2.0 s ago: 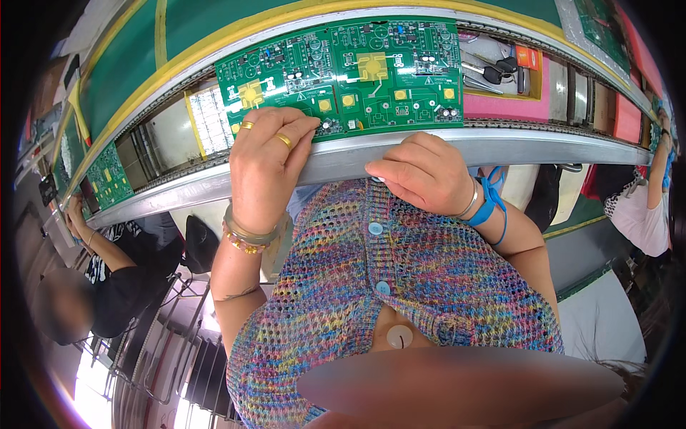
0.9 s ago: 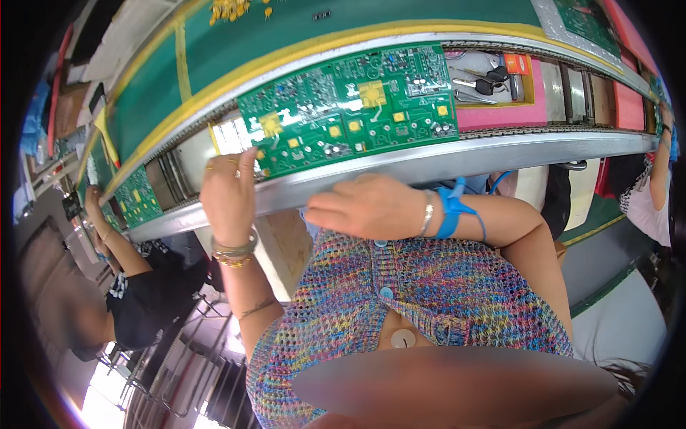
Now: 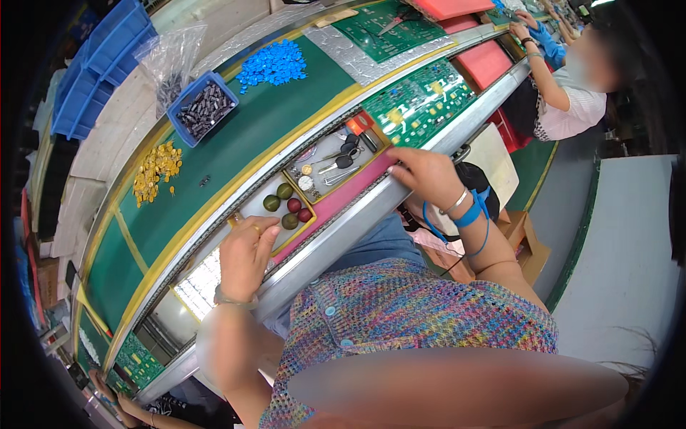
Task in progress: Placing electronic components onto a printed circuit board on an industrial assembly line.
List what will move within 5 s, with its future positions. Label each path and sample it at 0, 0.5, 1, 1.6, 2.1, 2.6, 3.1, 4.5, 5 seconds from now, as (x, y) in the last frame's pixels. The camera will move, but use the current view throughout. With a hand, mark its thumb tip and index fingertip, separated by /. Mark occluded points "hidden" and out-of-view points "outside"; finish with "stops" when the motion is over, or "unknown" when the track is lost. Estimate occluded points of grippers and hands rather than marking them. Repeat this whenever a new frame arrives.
green circuit board: (401, 116) (447, 106) (406, 115) stops
green circuit board: (446, 90) (467, 90) (450, 87) stops
green circuit board: (139, 361) (149, 349) (154, 344) (269, 232) (283, 220) stops
green circuit board: hidden (137, 367) (139, 358) (214, 280) (223, 269) stops
small black IC chip: (207, 178) (207, 178) (207, 178) (217, 176) (264, 197) (270, 199) (270, 197) hidden hidden
small black IC chip: (203, 183) (203, 183) (203, 183) (203, 183) (211, 180) (201, 194) (196, 286) (215, 247) hidden
left hand: (278, 232)/(275, 226) (142, 325)/(126, 340) (157, 370)/(148, 363) (271, 303)/(237, 290) (216, 180)/(212, 177) (203, 197)/(199, 192) (202, 294)/(197, 287) (219, 252)/(214, 248) (191, 212)/(185, 206)
right hand: (392, 173)/(392, 157) (390, 133)/(379, 117) (270, 178)/(262, 172) (229, 169)/(224, 163) (282, 187)/(279, 184) (287, 194)/(282, 189) (289, 194)/(284, 190) (323, 69)/(323, 66) (296, 109)/(295, 106)

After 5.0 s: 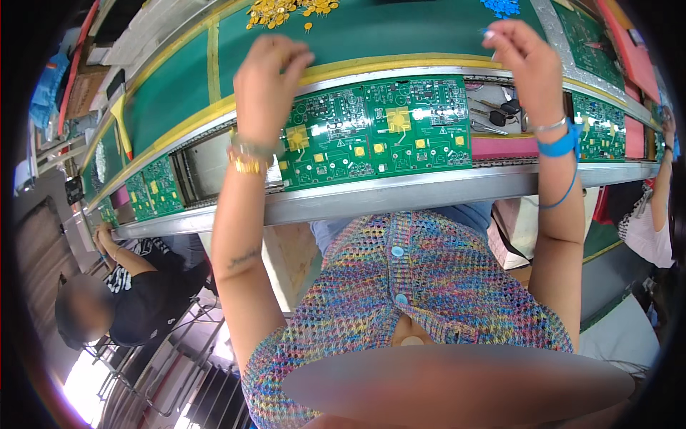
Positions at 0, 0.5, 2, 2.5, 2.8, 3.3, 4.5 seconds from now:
yellow disc component: hidden (316, 32) (360, 139) (381, 172) (383, 170) (390, 167) hidden
left hand: (310, 59)/(306, 49) (316, 37)/(317, 26) (357, 147)/(351, 143) (370, 179)/(363, 179) (367, 179)/(361, 181) (374, 175)/(361, 176) (256, 132)/(256, 122)
right hand: (493, 36)/(491, 33) (434, 90)/(442, 92) (421, 81)/(439, 81) (509, 15)/(512, 12) (510, 18)/(512, 14) (511, 16)/(516, 15) (339, 98)/(350, 99)

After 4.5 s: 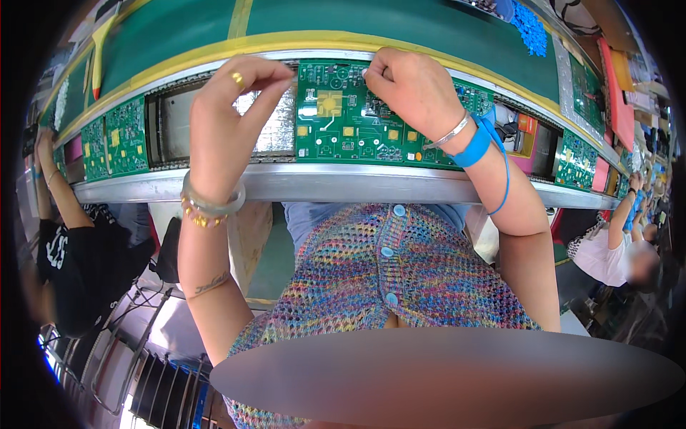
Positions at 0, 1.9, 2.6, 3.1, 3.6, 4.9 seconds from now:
black cylindrical capacitor: hidden hidden (484, 100) (485, 110) (475, 149) hidden
black cylindrical capacitor: hidden hidden hidden hidden (420, 72) (366, 148)
left hand: (286, 82)/(290, 71) (294, 162)/(286, 166) outside outside (411, 75)/(418, 63) (358, 157)/(363, 140)
right hand: (372, 76)/(380, 81) outside (485, 107)/(481, 92) (488, 115)/(493, 111) (479, 154)/(485, 149) unknown

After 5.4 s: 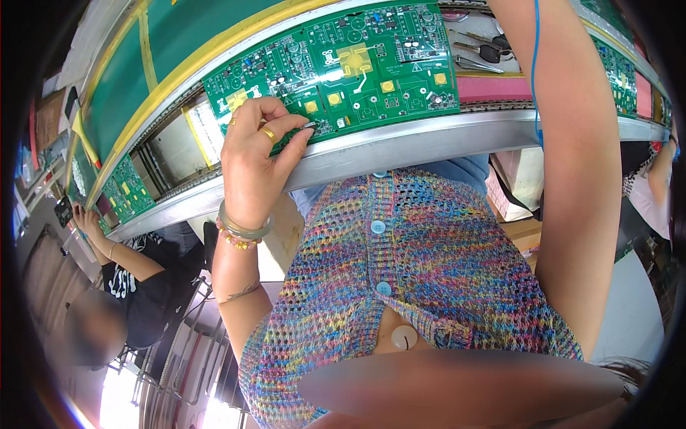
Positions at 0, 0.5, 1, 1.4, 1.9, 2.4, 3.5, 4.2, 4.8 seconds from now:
green circuit board: (384, 65) (384, 65) (384, 65) (384, 65) (384, 65) (384, 65) (384, 65) (384, 65) (567, 71)
green circuit board: (262, 94) (262, 94) (262, 94) (262, 94) (262, 94) (262, 94) (262, 94) (262, 94) (465, 50)
black cylindrical capacitor: hidden hidden (441, 47) (461, 69) (446, 98) (447, 99) hidden hidden hidden
black cylindrical capacitor: hidden hidden hidden hidden (312, 41) (297, 117) (304, 125) hidden hidden
left hand: (306, 136)/(301, 120) (307, 136)/(305, 120) outside outside (301, 50)/(308, 33) (291, 126)/(293, 108) (298, 136)/(294, 120) (216, 125)/(210, 132) (368, 2)/outside

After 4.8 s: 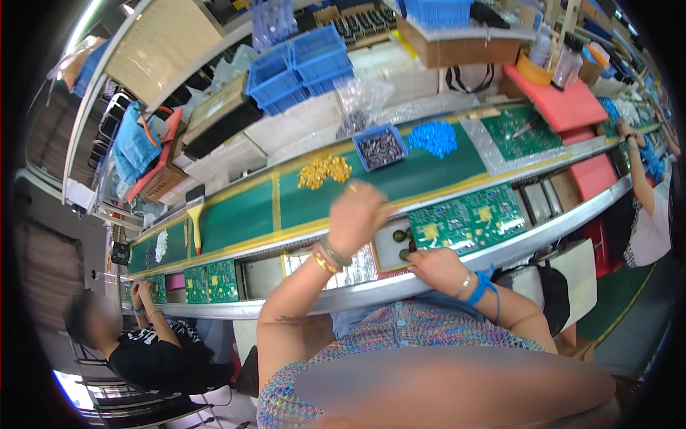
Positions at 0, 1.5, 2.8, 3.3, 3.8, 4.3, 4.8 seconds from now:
green circuit board: (493, 213) (551, 189) stops
green circuit board: (437, 228) (515, 204) stops
long clear plastic chip tube: hidden (414, 216) (414, 193) (413, 177) (481, 169) (524, 170) (454, 184)
left hand: (389, 212)/(382, 206) (299, 188)/(310, 181) (284, 229)/(298, 232) (279, 231)/(295, 234) (276, 233)/(291, 233) (274, 233)/(288, 235) (291, 206)/(302, 212)
right hand: (412, 269)/(416, 265) (476, 241)/(474, 225) (353, 214)/(349, 208) (354, 205)/(351, 202) (446, 181)/(440, 174) (499, 179)/(494, 172) (416, 189)/(411, 182)

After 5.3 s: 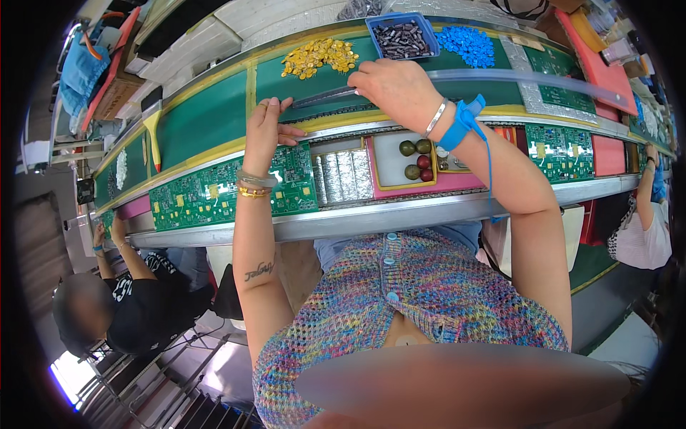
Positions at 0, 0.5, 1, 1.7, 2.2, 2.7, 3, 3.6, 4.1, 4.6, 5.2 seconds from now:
green circuit board: (281, 180) (281, 180) (281, 180) (281, 180) (281, 180) (281, 180) (281, 180) (281, 180) (281, 180) (288, 169) (433, 163)
green circuit board: (218, 193) (218, 193) (218, 193) (218, 193) (218, 193) (218, 193) (218, 193) (218, 193) (218, 193) (224, 183) (356, 171)
green circuit board: (181, 202) (181, 202) (181, 202) (181, 202) (181, 202) (181, 202) (181, 202) (181, 202) (181, 202) (184, 196) (283, 179)
long clear plastic chip tube: (472, 74) (536, 80) (588, 128) (500, 181) (490, 190) (418, 140) hidden hidden hidden hidden hidden
small dark tube stopper: hidden hidden (340, 145) (371, 154) (365, 150) (222, 134) hidden hidden hidden hidden hidden
left hand: (275, 96)/(284, 103) (277, 117)/(278, 110) (333, 149)/(338, 137) (367, 158)/(367, 146) (357, 155)/(359, 143) (241, 138)/(227, 123) (174, 164)/(157, 104) (224, 186)/(221, 171) (227, 189)/(219, 180) (226, 197)/(208, 197) (312, 197)/(301, 181)
right hand: (363, 92)/(360, 85) (469, 85)/(463, 76) (548, 117)/(544, 105) (480, 187)/(481, 169) (460, 189)/(466, 175) (496, 176)/(508, 156) (608, 176)/(614, 170) unknown

